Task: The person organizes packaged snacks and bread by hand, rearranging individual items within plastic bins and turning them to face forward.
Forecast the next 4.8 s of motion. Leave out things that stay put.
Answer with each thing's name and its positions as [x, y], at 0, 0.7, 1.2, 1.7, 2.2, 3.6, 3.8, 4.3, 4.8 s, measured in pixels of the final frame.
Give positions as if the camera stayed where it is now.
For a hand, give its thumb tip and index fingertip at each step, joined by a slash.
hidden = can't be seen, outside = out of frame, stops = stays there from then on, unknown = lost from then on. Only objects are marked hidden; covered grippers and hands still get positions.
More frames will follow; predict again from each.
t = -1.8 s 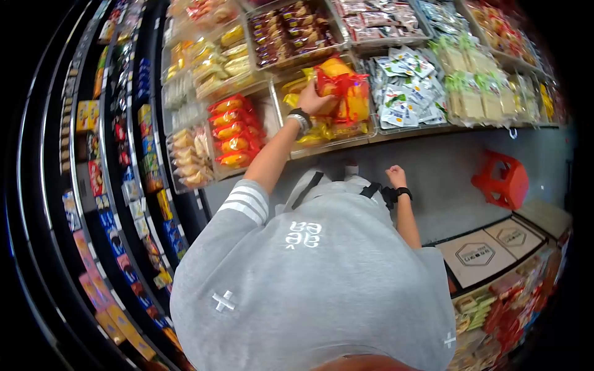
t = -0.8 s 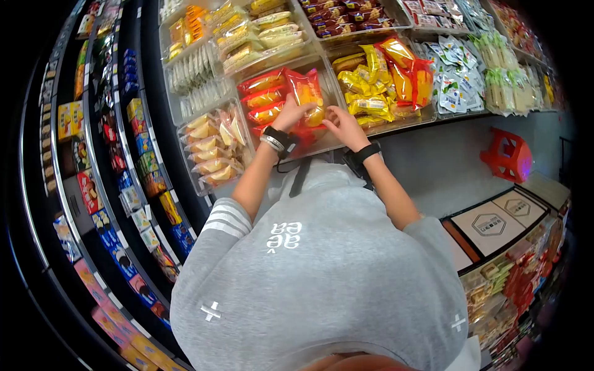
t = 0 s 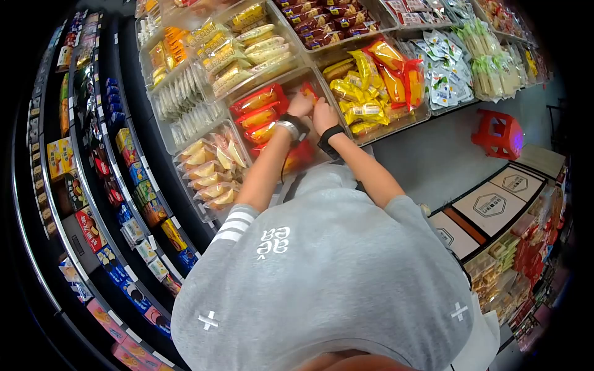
red-wrapped bread packet: [415, 85] [414, 84] [427, 82] [365, 141] [330, 129] [307, 94] [307, 89] [309, 92] [310, 97]
left hand: [311, 91]/[304, 92] [319, 102]/[298, 98] [318, 97]/[301, 94] [341, 130]/[357, 124] [324, 150]/[316, 115] [300, 86]/[288, 102] [307, 83]/[289, 98] [315, 85]/[290, 89] [310, 106]/[307, 108]
right hand: [313, 108]/[320, 103] [411, 102]/[415, 100] [422, 89]/[436, 84] [386, 137]/[376, 133] [349, 133]/[361, 107] [298, 112]/[293, 103] [307, 101]/[308, 91] [317, 124]/[315, 108] [304, 125]/[304, 118]

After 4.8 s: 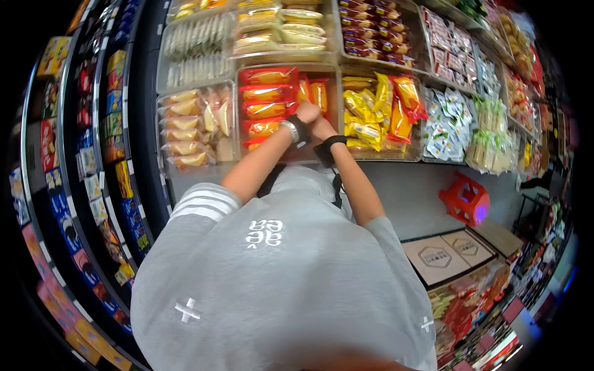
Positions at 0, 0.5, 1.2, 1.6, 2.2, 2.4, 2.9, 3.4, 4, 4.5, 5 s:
red-wrapped bread packet: [407, 95] [407, 95] [405, 92] [376, 90] [321, 83] [323, 84] [327, 88] stops
red-wrapped bread packet: [400, 122] [400, 122] [400, 122] [400, 122] [400, 122] [400, 122] [402, 112] [380, 104] [325, 150] [314, 85] [307, 82]
left hand: [315, 104]/[310, 105] [328, 109]/[327, 109] [341, 123]/[343, 120] [333, 105]/[338, 105] [325, 84]/[319, 80] [327, 81]/[324, 75] [330, 107]/[335, 112] [366, 124]/[362, 112] [309, 137]/[317, 122] [311, 91]/[307, 80] [325, 82]/[312, 82]
right hand: [302, 119]/[305, 113] [339, 122]/[337, 119] [407, 102]/[414, 104] [376, 105]/[396, 98] [326, 96]/[327, 93] [322, 102]/[323, 98] [402, 121]/[412, 120] [375, 118]/[381, 110] [337, 153]/[334, 136] [314, 96]/[321, 97] [309, 100]/[310, 90]

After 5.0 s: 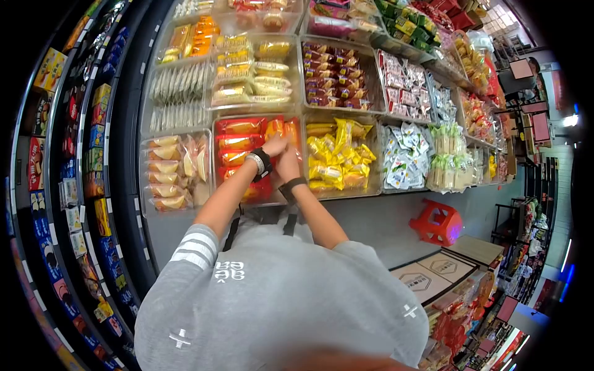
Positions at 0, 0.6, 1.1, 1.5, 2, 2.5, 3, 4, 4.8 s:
left hand: [290, 130]/[279, 130] [253, 166]/[257, 160] [238, 177]/[244, 175] [259, 167]/[255, 183] [340, 166]/[341, 168] [316, 166]/[320, 168] [309, 141]/[308, 142] [308, 156]/[304, 157] [226, 150]/[223, 156]
right hand: [276, 148]/[277, 138] [273, 138]/[269, 125] [273, 144]/[271, 129] [313, 171]/[317, 178] [382, 183]/[384, 192] [375, 176]/[376, 181] [386, 162]/[389, 169] [372, 181]/[377, 184] [370, 153]/[380, 161]

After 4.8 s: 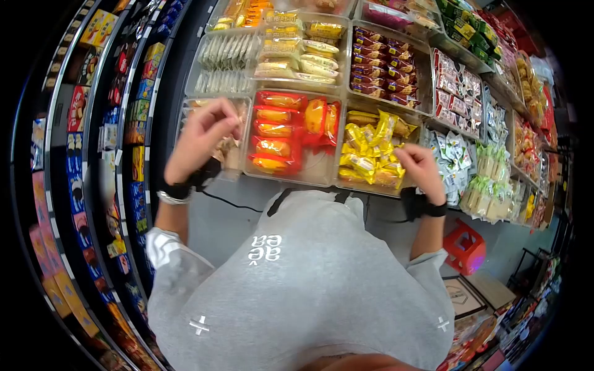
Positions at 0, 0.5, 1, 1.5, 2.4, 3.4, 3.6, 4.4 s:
clear yellow toast packet: [322, 48] [322, 48] [322, 48] [316, 45] [279, 35] [319, 78] [315, 50] [317, 42]
left hand: [236, 118]/[234, 124] [217, 22]/[222, 26] [282, 55]/[282, 48] [286, 56]/[285, 37] [269, 30]/[295, 36] [311, 77]/[325, 79] [316, 37]/[327, 54] [303, 25]/[305, 22]
right hand: [397, 151]/[406, 162] [357, 33]/[370, 44] [330, 48]/[331, 50] [326, 45]/[327, 48] [280, 53]/[279, 44] [319, 43]/[322, 32] [327, 45]/[330, 48] [327, 36]/[327, 36]

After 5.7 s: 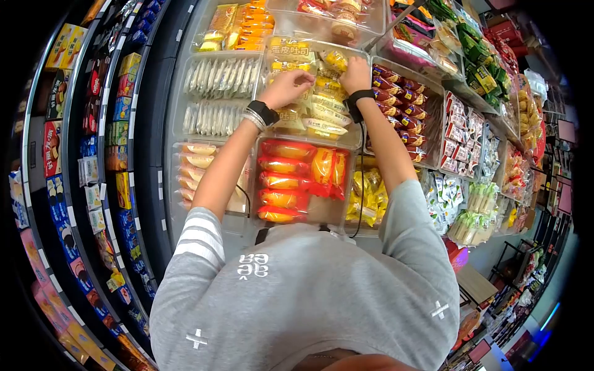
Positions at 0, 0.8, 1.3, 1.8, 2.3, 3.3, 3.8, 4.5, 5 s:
clear yellow toast packet: [334, 62] [260, 105] [264, 97] [282, 101] stops
clear yellow toast packet: hidden [329, 70] [329, 66] [342, 66] [337, 82] [359, 212] [411, 19] [341, 51] [336, 59]
left hand: [310, 83]/[312, 77] [260, 95]/[263, 89] [265, 85]/[267, 81] [318, 69]/[306, 35] [336, 60]/[338, 63] [323, 200]/[321, 184] outside [330, 45]/[329, 40] [337, 76]/[337, 69]
right hand: [347, 69]/[348, 62] [339, 71]/[338, 67] [341, 70]/[343, 63] [359, 67]/[363, 38] [350, 84]/[353, 67] [371, 238]/[378, 176] [432, 22]/[431, 20] [352, 52]/[347, 42] [348, 59]/[346, 49]

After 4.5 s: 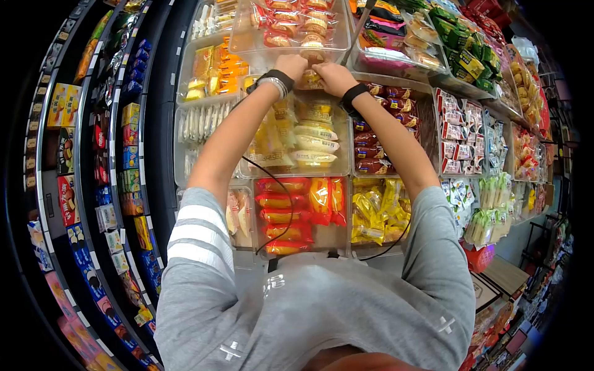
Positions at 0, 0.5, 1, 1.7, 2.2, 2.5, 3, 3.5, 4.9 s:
clear yellow toast packet: [271, 134] [271, 134] [271, 134] [271, 134] [271, 134] [271, 134] [271, 134] [271, 134] [323, 149]
clear yellow toast packet: [312, 77] [310, 86] [305, 91] [317, 97] [320, 97] [316, 99] [316, 99] [316, 99] hidden
left hand: [300, 74]/[298, 68] [319, 101]/[318, 93] [319, 110]/[315, 109] [313, 92]/[311, 92] [310, 93]/[307, 90] [314, 106]/[318, 96] [283, 169]/[288, 164] [300, 161]/[305, 158] [309, 160]/[330, 135]
right hand: [322, 75]/[315, 66] [322, 84]/[317, 73] [315, 85]/[315, 86] [320, 83]/[322, 86] [318, 112]/[318, 108] [325, 130]/[322, 124] [320, 116]/[323, 112] [326, 134]/[327, 126] [356, 144]/[343, 132]

